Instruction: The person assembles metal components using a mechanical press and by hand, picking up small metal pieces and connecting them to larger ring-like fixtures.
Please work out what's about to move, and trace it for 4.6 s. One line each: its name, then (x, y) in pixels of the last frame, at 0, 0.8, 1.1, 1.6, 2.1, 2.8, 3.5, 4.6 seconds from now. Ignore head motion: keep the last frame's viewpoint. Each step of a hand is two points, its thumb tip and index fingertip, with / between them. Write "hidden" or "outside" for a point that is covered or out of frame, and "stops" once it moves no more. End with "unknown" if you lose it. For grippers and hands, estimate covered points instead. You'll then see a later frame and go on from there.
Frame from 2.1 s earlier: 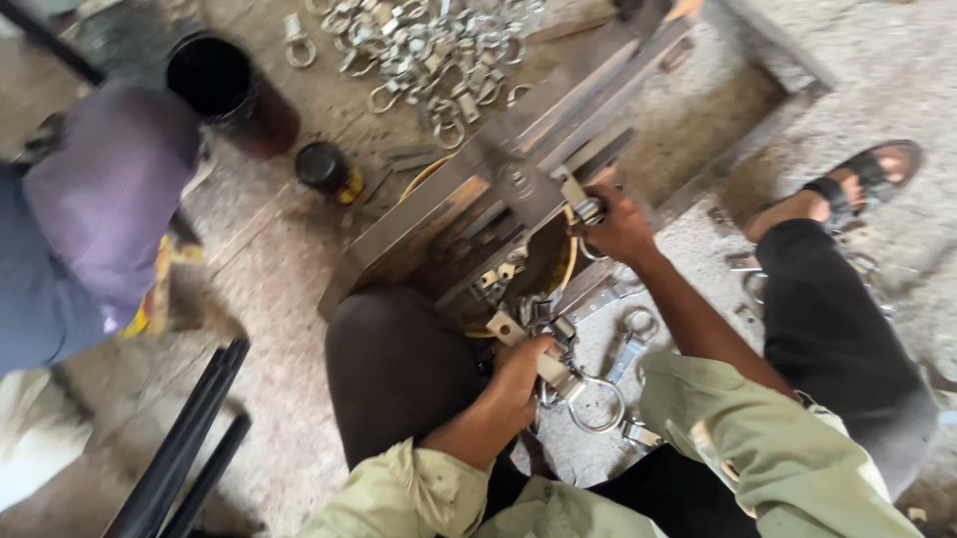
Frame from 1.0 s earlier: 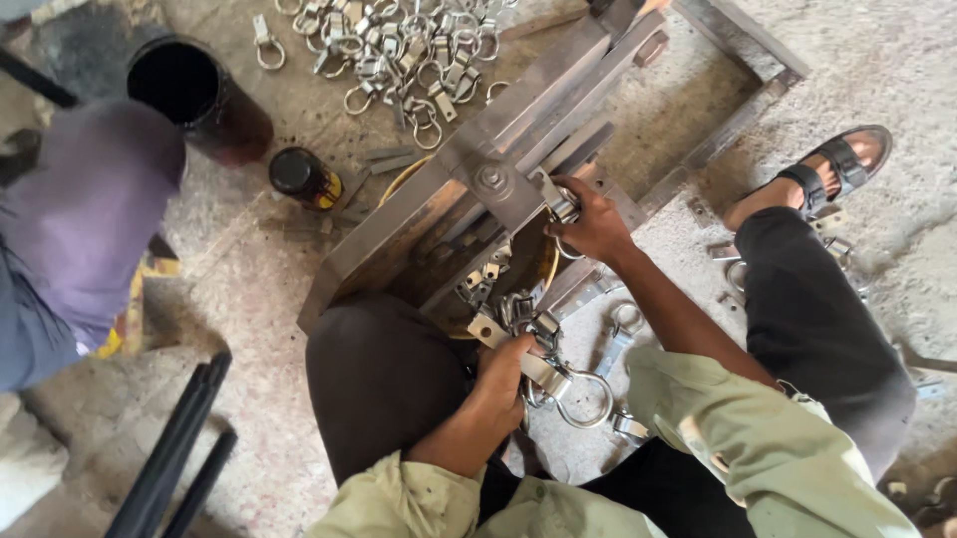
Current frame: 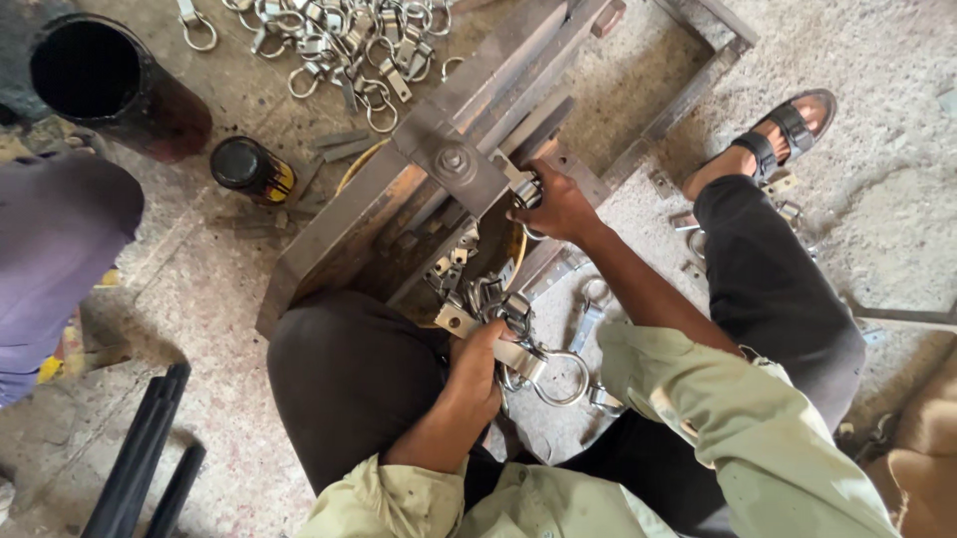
bunch of steel ring brackets: (501, 318) (532, 316) (608, 304) (636, 291) (581, 289) (573, 288) (563, 277) (562, 284)
steel strap bracket with large ring: (519, 357) (548, 364) (615, 341) (640, 328) (578, 336) (573, 334) (564, 323) (561, 332)
brass-tinted strap bracket with ring: hidden hidden hidden hidden hidden (611, 319) (625, 304) (659, 291)
left hand: (507, 331)/(506, 325) (539, 329)/(540, 326) (612, 302)/(611, 298) (639, 292)/(631, 286) (573, 303)/(577, 298) (562, 306)/(566, 302) (551, 296)/(553, 292) (548, 303)/(553, 298)
right hand: (512, 217)/(526, 169) (864, 286)/(898, 244) (890, 362)/(932, 334) (566, 337)/(574, 319) (719, 292)/(760, 294) (680, 324)/(692, 309) (576, 287)/(609, 275) (628, 284)/(652, 288)

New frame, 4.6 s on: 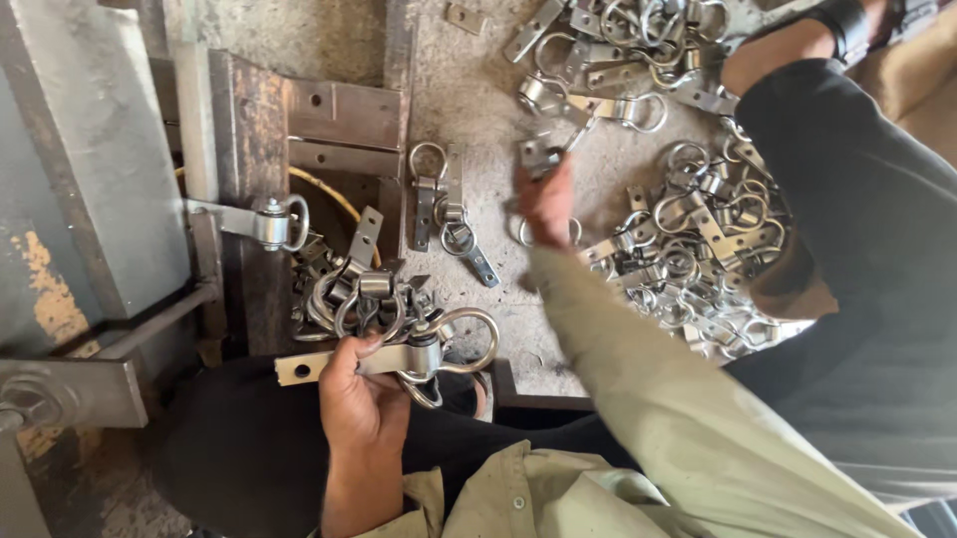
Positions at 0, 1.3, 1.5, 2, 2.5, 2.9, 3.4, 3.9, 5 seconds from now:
bunch of steel ring brackets: (374, 303) (352, 332) (359, 328) (357, 321) (363, 314) (367, 295) (365, 293) (390, 270) (373, 284)
steel strap bracket with large ring: (407, 357) (394, 375) (401, 373) (398, 362) (394, 364) (397, 345) (396, 331) (420, 287) (382, 293)
brass-tinted strap bracket with ring: (550, 161) (440, 230) (440, 230) hidden hidden hidden hidden hidden hidden
steel strap bracket with ring: hidden (522, 199) (547, 208) (543, 204) (517, 198) (514, 222) stops
steel strap bracket with ring: hidden hidden hidden hidden hidden hidden (517, 135) (536, 193) (552, 248)
left hand: (369, 340)/(375, 325) (354, 354)/(363, 335) (362, 351)/(369, 337) (368, 341)/(378, 328) (359, 343)/(368, 335) (366, 328)/(373, 317) (365, 311)/(376, 306) (386, 263)/(387, 269) (352, 273)/(356, 271)
right hand: (526, 166)/(555, 148) (518, 172)/(511, 178) (505, 198)/(509, 189) (500, 201)/(518, 170) (498, 207)/(496, 188) (514, 119)/(540, 94) (511, 101)/(512, 110) (533, 143)/(511, 145) (528, 186)/(536, 177)

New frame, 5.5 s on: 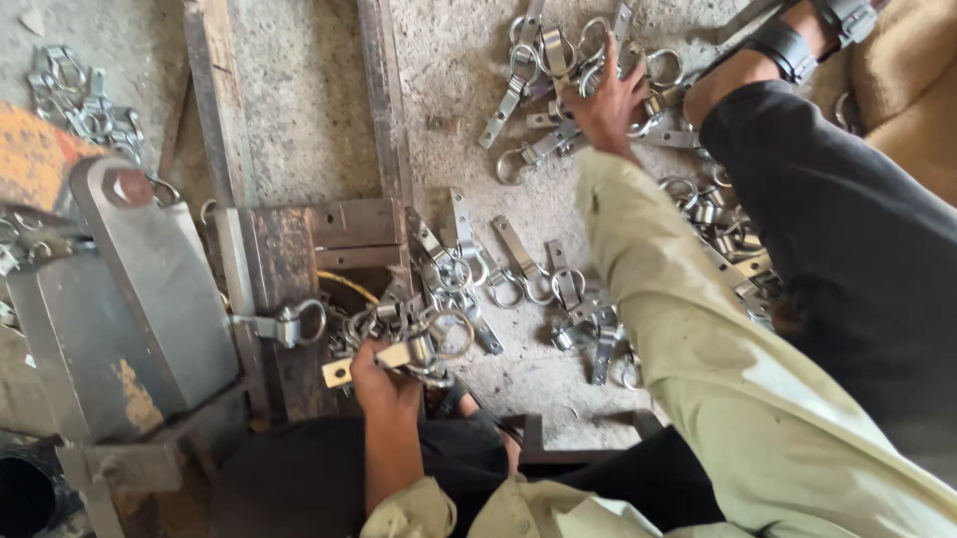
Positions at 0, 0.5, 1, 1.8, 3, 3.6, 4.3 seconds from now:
bunch of steel ring brackets: (395, 332) (405, 320) (398, 339) (417, 317) (425, 322) (427, 320) (433, 316)
steel strap bracket with large ring: (408, 351) (419, 343) (422, 346) (436, 338) (446, 325) (446, 323) (450, 314)
steel strap bracket with ring: (616, 63) (603, 126) (487, 258) (529, 266) hidden hidden hidden
small handful of steel ring brackets: hidden hidden hidden hidden (598, 205) (544, 191) (466, 227)
left hand: (383, 341)/(387, 325) (392, 333)/(398, 330) (396, 334)/(399, 329) (409, 325)/(414, 318) (417, 311)/(417, 319) (416, 308)/(418, 316) (433, 300)/(434, 305)
right hand: (560, 98)/(606, 47) (565, 172)/(576, 128) (484, 255)/(486, 219) (545, 196)/(548, 198) (595, 246)/(611, 210) (551, 177)/(551, 165) (443, 252)/(473, 193)

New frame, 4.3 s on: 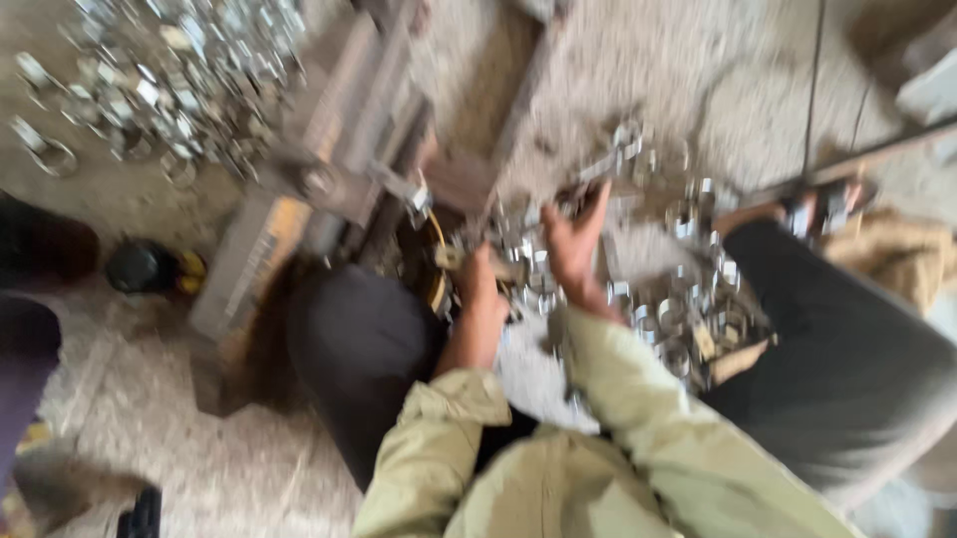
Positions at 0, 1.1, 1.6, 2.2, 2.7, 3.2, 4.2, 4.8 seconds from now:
bunch of steel ring brackets: (486, 266) (476, 252) (470, 267) (493, 340) (453, 314) (448, 306) (429, 297) (431, 297)
steel strap bracket with large ring: (501, 271) hidden hidden (502, 343) (479, 341) (469, 330) (452, 314) (454, 313)
small handful of steel ring brackets: (577, 197) (527, 217) (576, 247) hidden hidden hidden hidden hidden
left hand: (495, 253)/(491, 258) (499, 244)/(487, 241) (495, 259)/(477, 256) (473, 319)/(479, 319) (451, 316)/(446, 312) (445, 305)/(436, 300) (427, 297)/(427, 294) (428, 296)/(428, 296)
right hand: (551, 208)/(595, 177) (507, 229)/(539, 188) (553, 260)/(578, 214) (447, 236)/(439, 175) (418, 228)/(417, 181) (417, 217)/(418, 172) (408, 230)/(407, 184) (406, 230)/(407, 187)

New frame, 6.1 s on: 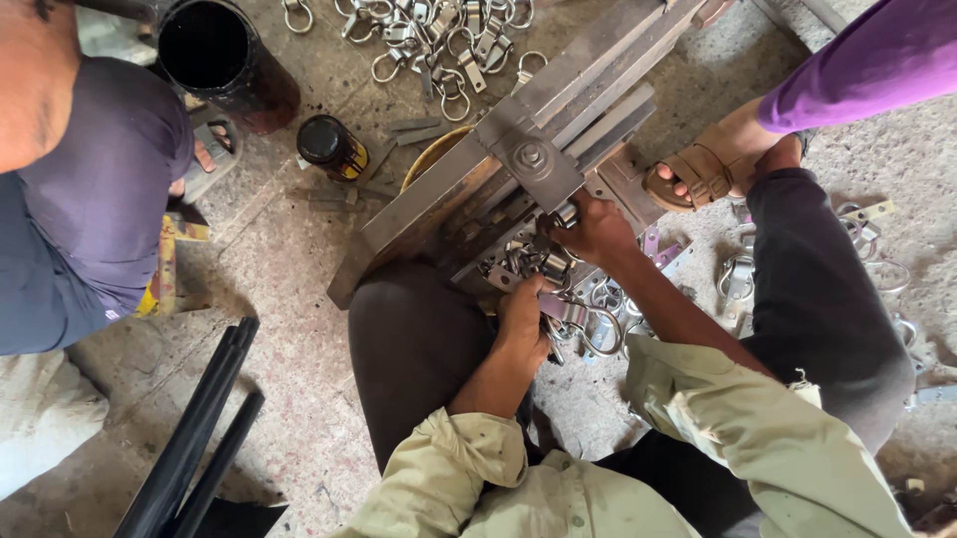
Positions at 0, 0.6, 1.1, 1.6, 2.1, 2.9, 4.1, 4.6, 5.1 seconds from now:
steel strap bracket with ring: (564, 214) (570, 214) (571, 213) (588, 234) hidden hidden hidden hidden hidden
steel strap bracket with large ring: (567, 311) (562, 312) (563, 308) (562, 312) (569, 308) (615, 190) (584, 222) (584, 222) (619, 190)
left hand: (546, 282)/(545, 281) (535, 281)/(539, 287) (537, 283)/(538, 288) (537, 285)/(538, 288) (538, 285)/(544, 286) (523, 276)/(533, 282) (524, 274)/(534, 282) (524, 274)/(533, 281) (533, 279)/(536, 287)
right hand: (553, 236)/(571, 197) (554, 236)/(569, 188) (556, 234)/(578, 180) (596, 265)/(595, 227) (601, 312)/(585, 243) (615, 225)/(631, 182) (577, 252)/(591, 206) (579, 255)/(593, 205) (609, 227)/(629, 189)

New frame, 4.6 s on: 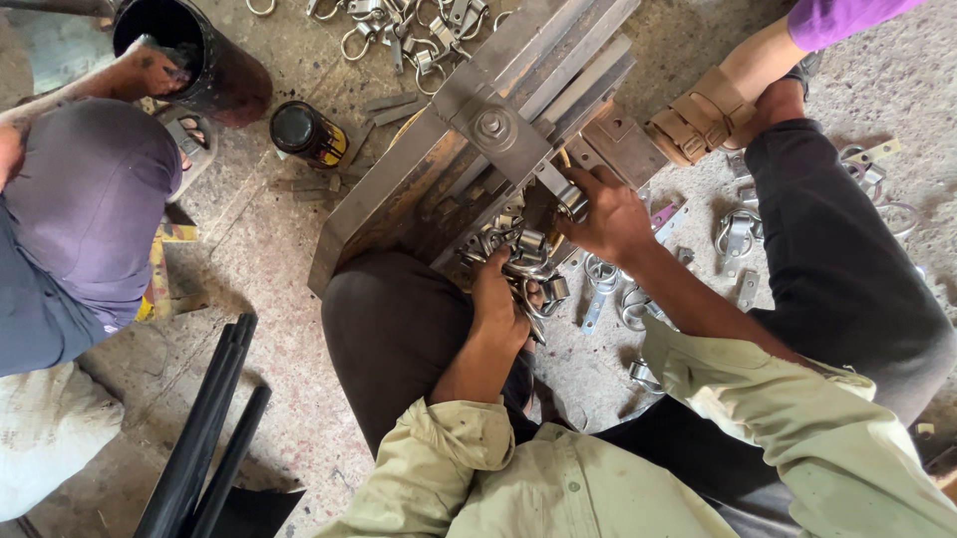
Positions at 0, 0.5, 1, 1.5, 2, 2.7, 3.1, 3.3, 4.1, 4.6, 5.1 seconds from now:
bunch of steel ring brackets: (526, 265) (526, 269) (530, 271) (532, 269) (532, 270) (532, 267) (543, 272) stops
steel strap bracket with large ring: (562, 188) (598, 149) (576, 142) (549, 179) (550, 181) (582, 204) hidden hidden hidden hidden hidden
steel strap bracket with ring: hidden hidden hidden hidden hidden hidden hidden (568, 268) (599, 139) (575, 162) (562, 185)
left hand: (506, 249)/(516, 256) (516, 254)/(521, 261) (518, 258)/(516, 264) (522, 258)/(518, 263) (521, 261)/(516, 264) (516, 256)/(519, 265) (526, 259)/(532, 265) (551, 267)/(539, 264) stops
right hand: (560, 224)/(571, 168) (592, 190)/(610, 146) (566, 172)/(576, 116) (544, 208)/(554, 161) (540, 210)/(553, 165) (599, 247)/(587, 204) (605, 228)/(603, 200) (561, 237)/(556, 239) (588, 184)/(604, 113) (573, 201)/(572, 135) (553, 216)/(552, 147)

